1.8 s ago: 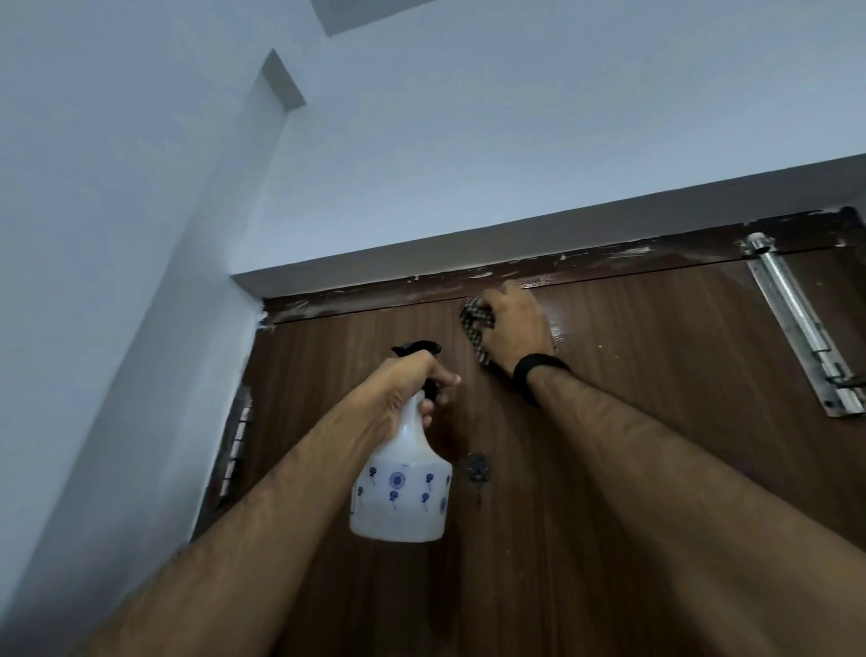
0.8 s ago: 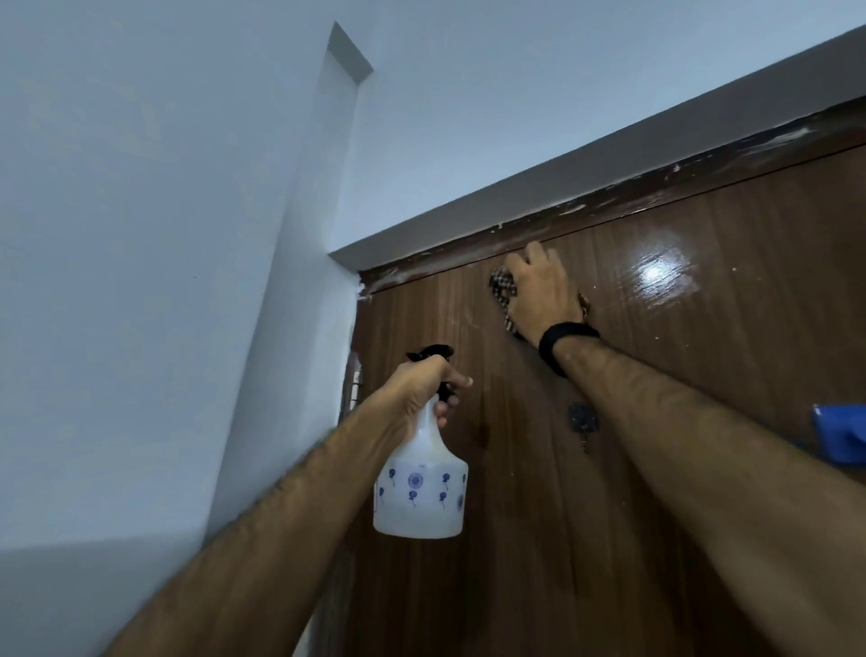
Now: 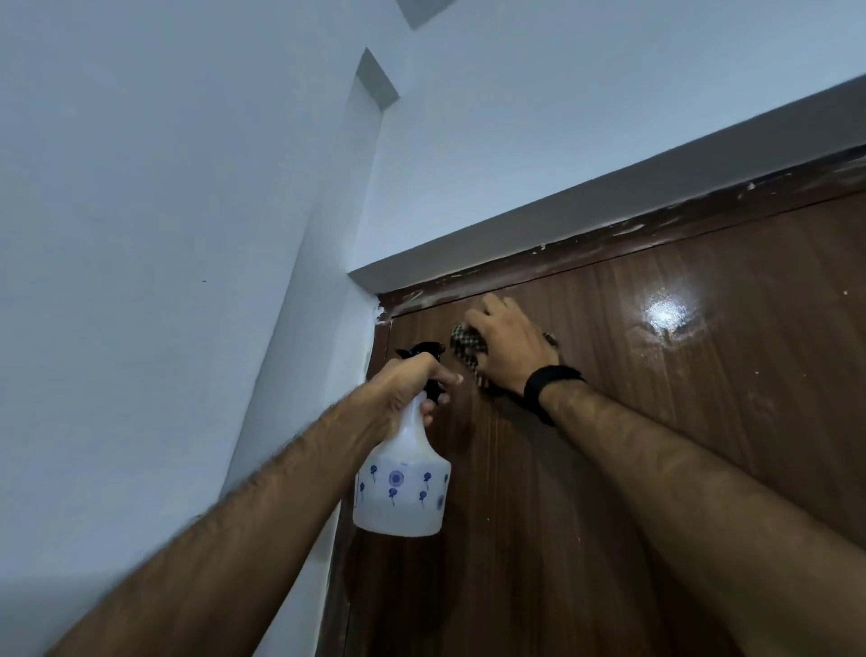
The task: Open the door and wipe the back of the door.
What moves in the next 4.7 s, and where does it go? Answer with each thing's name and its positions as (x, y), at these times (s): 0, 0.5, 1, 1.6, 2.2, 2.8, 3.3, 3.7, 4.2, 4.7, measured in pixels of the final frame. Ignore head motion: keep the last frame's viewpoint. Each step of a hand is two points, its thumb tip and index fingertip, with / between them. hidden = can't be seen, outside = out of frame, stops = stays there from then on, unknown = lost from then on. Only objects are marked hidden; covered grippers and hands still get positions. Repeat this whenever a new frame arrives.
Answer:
white spray bottle with blue flowers: (403, 466) (335, 466) (366, 450) (364, 462) (447, 433) (559, 462) (708, 413) (826, 381) outside outside
checkered cloth: (479, 352) (439, 322) (466, 294) (473, 299) (562, 264) (765, 231) (812, 226) outside outside outside
left hand: (457, 382)/(456, 385) (391, 385)/(393, 389) (409, 369)/(412, 370) (407, 379)/(411, 381) (487, 350)/(491, 351) (609, 359)/(608, 360) (780, 292)/(781, 295) outside outside outside
right hand: (480, 345)/(471, 322) (443, 317)/(435, 295) (468, 300)/(469, 274) (478, 301)/(477, 278) (566, 265)/(566, 236) (773, 235)/(781, 202) (806, 219)/(817, 191) outside outside outside

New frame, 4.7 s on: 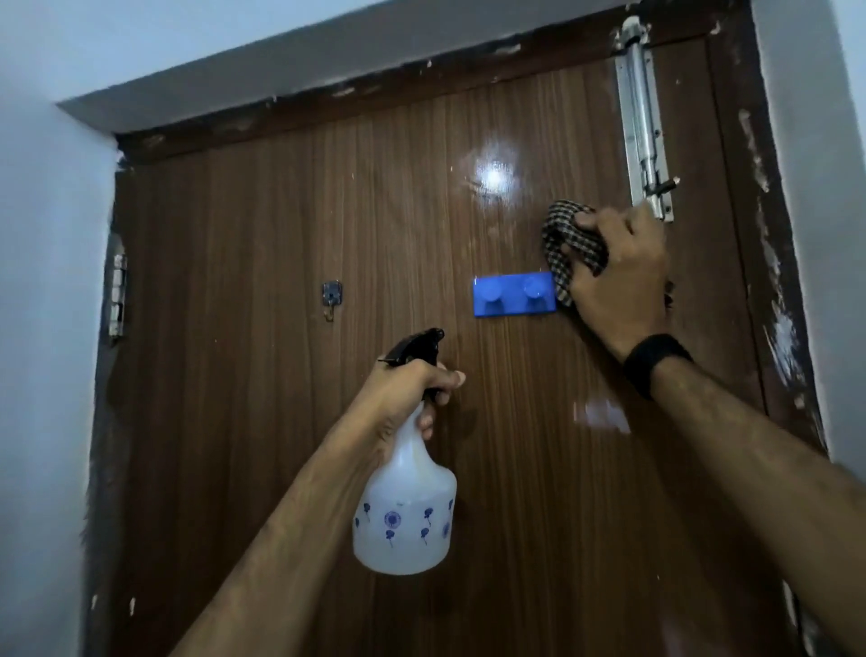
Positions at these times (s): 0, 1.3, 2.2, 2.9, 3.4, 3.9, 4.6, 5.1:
white spray bottle with blue flowers: (406, 488) outside (680, 619) (652, 463) (607, 495) outside outside outside
checkered cloth: (582, 251) outside (746, 480) (729, 380) (702, 408) outside outside outside
left hand: (458, 381)/(449, 383) outside (751, 504)/(724, 505) (737, 352)/(722, 365) (695, 390)/(674, 400) outside outside outside
right hand: (577, 253)/(585, 227) outside (762, 506)/(766, 465) (738, 398)/(742, 356) (712, 425)/(724, 387) outside outside outside

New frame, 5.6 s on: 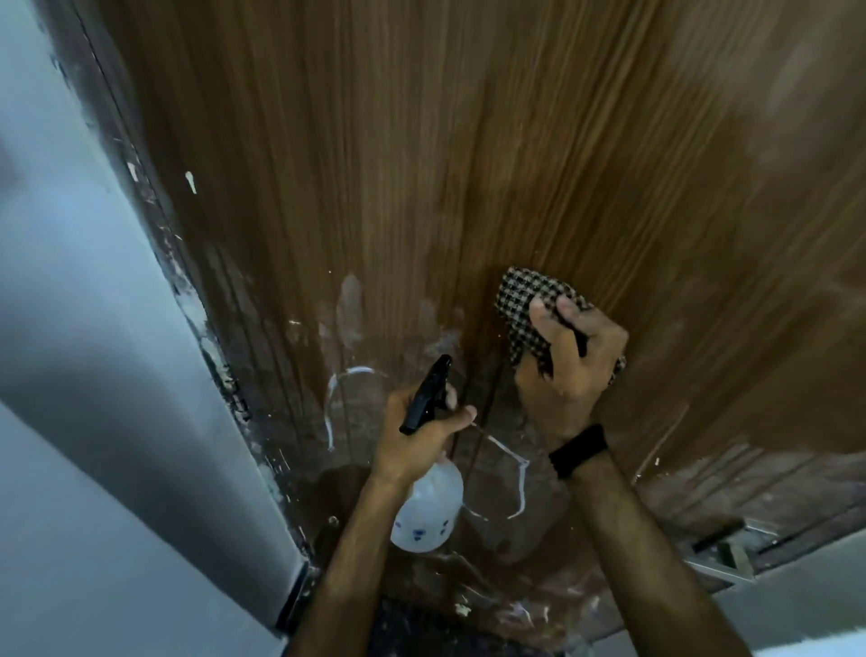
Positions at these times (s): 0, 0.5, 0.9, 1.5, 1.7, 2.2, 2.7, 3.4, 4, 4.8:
white spray bottle with blue flowers: (428, 485) (405, 496) (380, 493) (353, 479) (349, 479) (317, 475) (275, 487) (263, 489) (266, 478) (186, 458)
checkered cloth: (544, 314) (499, 309) (462, 357) (431, 345) (413, 292) (375, 303) (356, 345) (341, 309) (320, 295) (211, 213)
left hand: (468, 408)/(454, 409) (447, 419)/(430, 422) (419, 413)/(406, 413) (384, 390)/(369, 393) (379, 394)/(361, 399) (351, 388)/(337, 391) (314, 399)/(298, 403) (301, 400)/(282, 404) (287, 389)/(264, 393) (224, 367)/(201, 371)
right hand: (555, 321)/(540, 300) (515, 322)/(501, 292) (471, 359)/(447, 340) (442, 353)/(410, 325) (432, 303)/(391, 266) (388, 310)/(346, 278) (359, 354)/(323, 329) (345, 312)/(311, 290) (328, 303)/(286, 275) (231, 227)/(180, 191)

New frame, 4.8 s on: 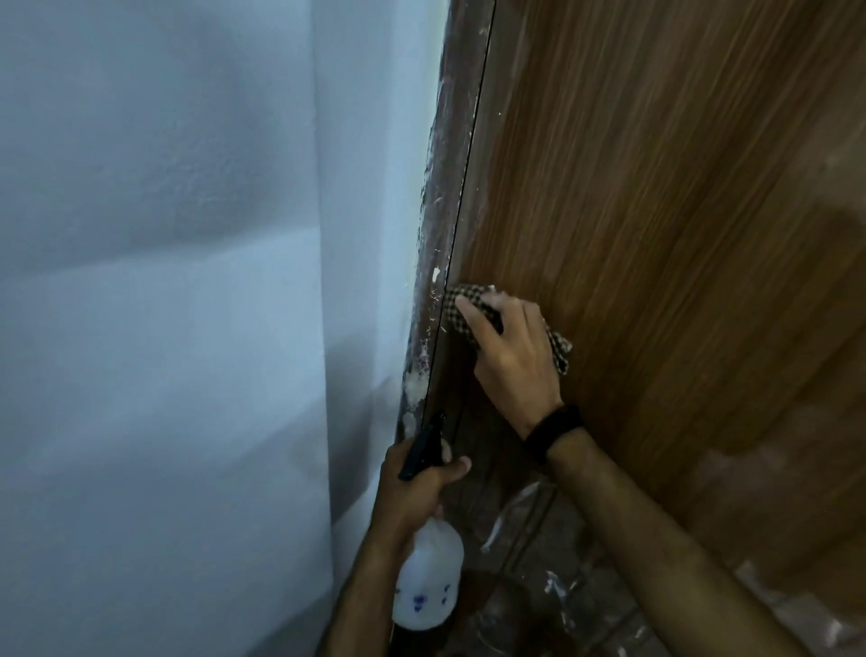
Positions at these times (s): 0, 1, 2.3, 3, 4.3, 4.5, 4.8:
white spray bottle with blue flowers: (428, 553) (413, 493) (439, 307) (450, 236) (471, 69) (463, 188) (439, 326)
checkered cloth: (495, 320) (476, 329) (543, 74) outside outside outside (526, 106)
left hand: (466, 461)/(450, 463) (452, 402)/(436, 404) (497, 186)/(469, 183) (519, 84)/(490, 81) outside (532, 28)/(515, 16) (485, 213)/(466, 212)
right hand: (509, 335)/(474, 297) (473, 340)/(446, 309) (539, 111)/(506, 33) outside outside outside (517, 135)/(480, 88)

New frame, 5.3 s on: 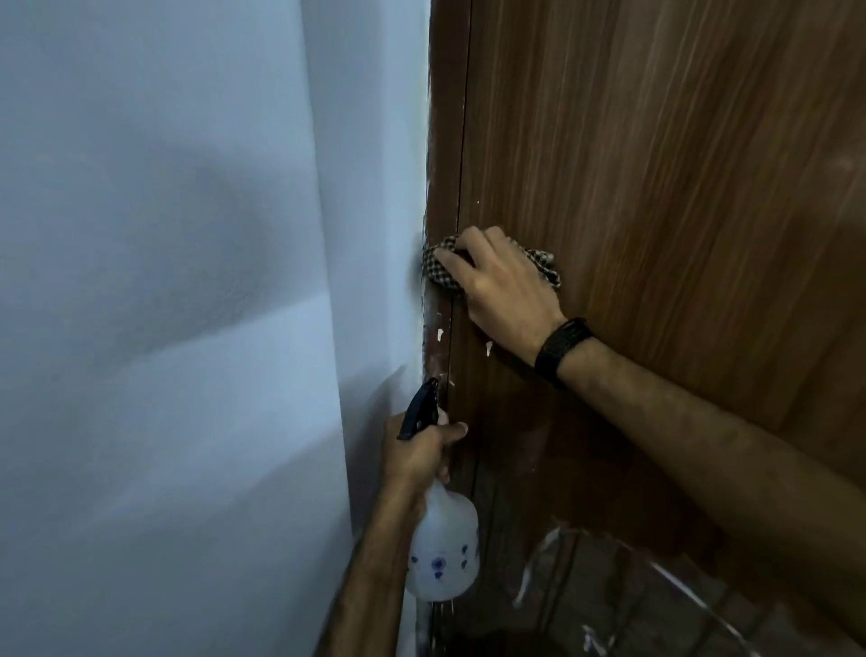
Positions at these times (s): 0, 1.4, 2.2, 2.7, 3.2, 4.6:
white spray bottle with blue flowers: (440, 523) (428, 611) (421, 636) (426, 654) outside outside
checkered cloth: (482, 265) (466, 440) (464, 446) (511, 504) (516, 504) (497, 512)
left hand: (464, 427)/(450, 426) (445, 533)/(437, 517) (446, 555)/(437, 542) (456, 576)/(446, 566) (484, 601)/(470, 578) (483, 608)/(470, 586)
right hand: (485, 279)/(451, 250) (451, 443)/(436, 427) (449, 444)/(434, 427) (503, 516)/(480, 493) (519, 505)/(493, 484) (492, 519)/(472, 498)

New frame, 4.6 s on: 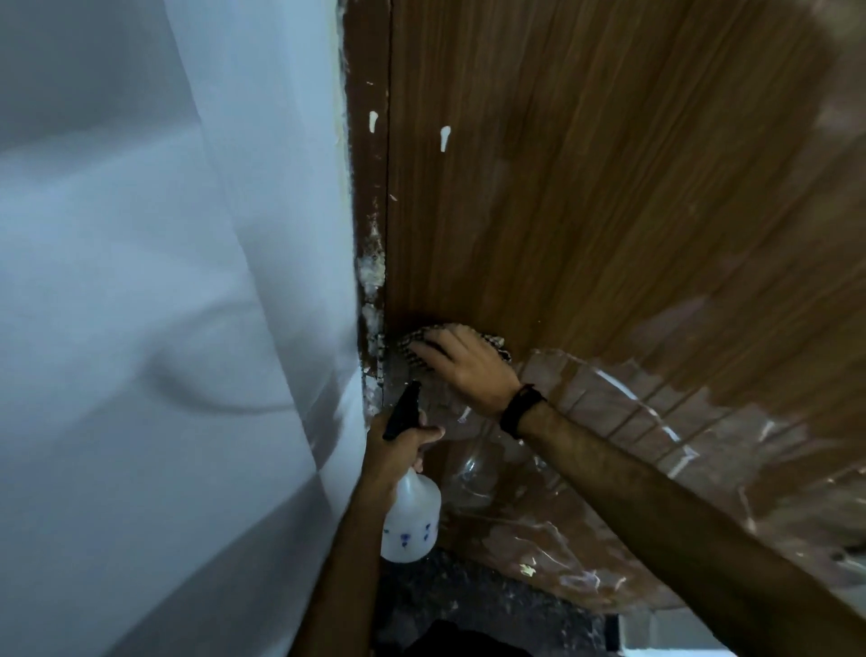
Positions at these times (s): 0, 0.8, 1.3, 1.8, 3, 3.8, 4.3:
white spray bottle with blue flowers: (409, 499) (491, 506) (485, 495) (440, 478) (537, 505) (530, 493) (534, 494)
checkered cloth: (449, 344) (638, 424) (569, 389) (526, 349) (705, 452) (736, 405) (664, 421)
left hand: (438, 430)/(425, 414) (532, 455)/(522, 446) (526, 445)/(520, 439) (484, 427)/(476, 418) (604, 481)/(594, 469) (590, 466)/(582, 453) (593, 465)/(589, 454)
right hand: (444, 351)/(421, 333) (655, 422)/(667, 425) (559, 416)/(588, 396) (523, 377)/(542, 347) (715, 455)/(737, 469) (743, 406)/(771, 420) (658, 427)/(694, 428)

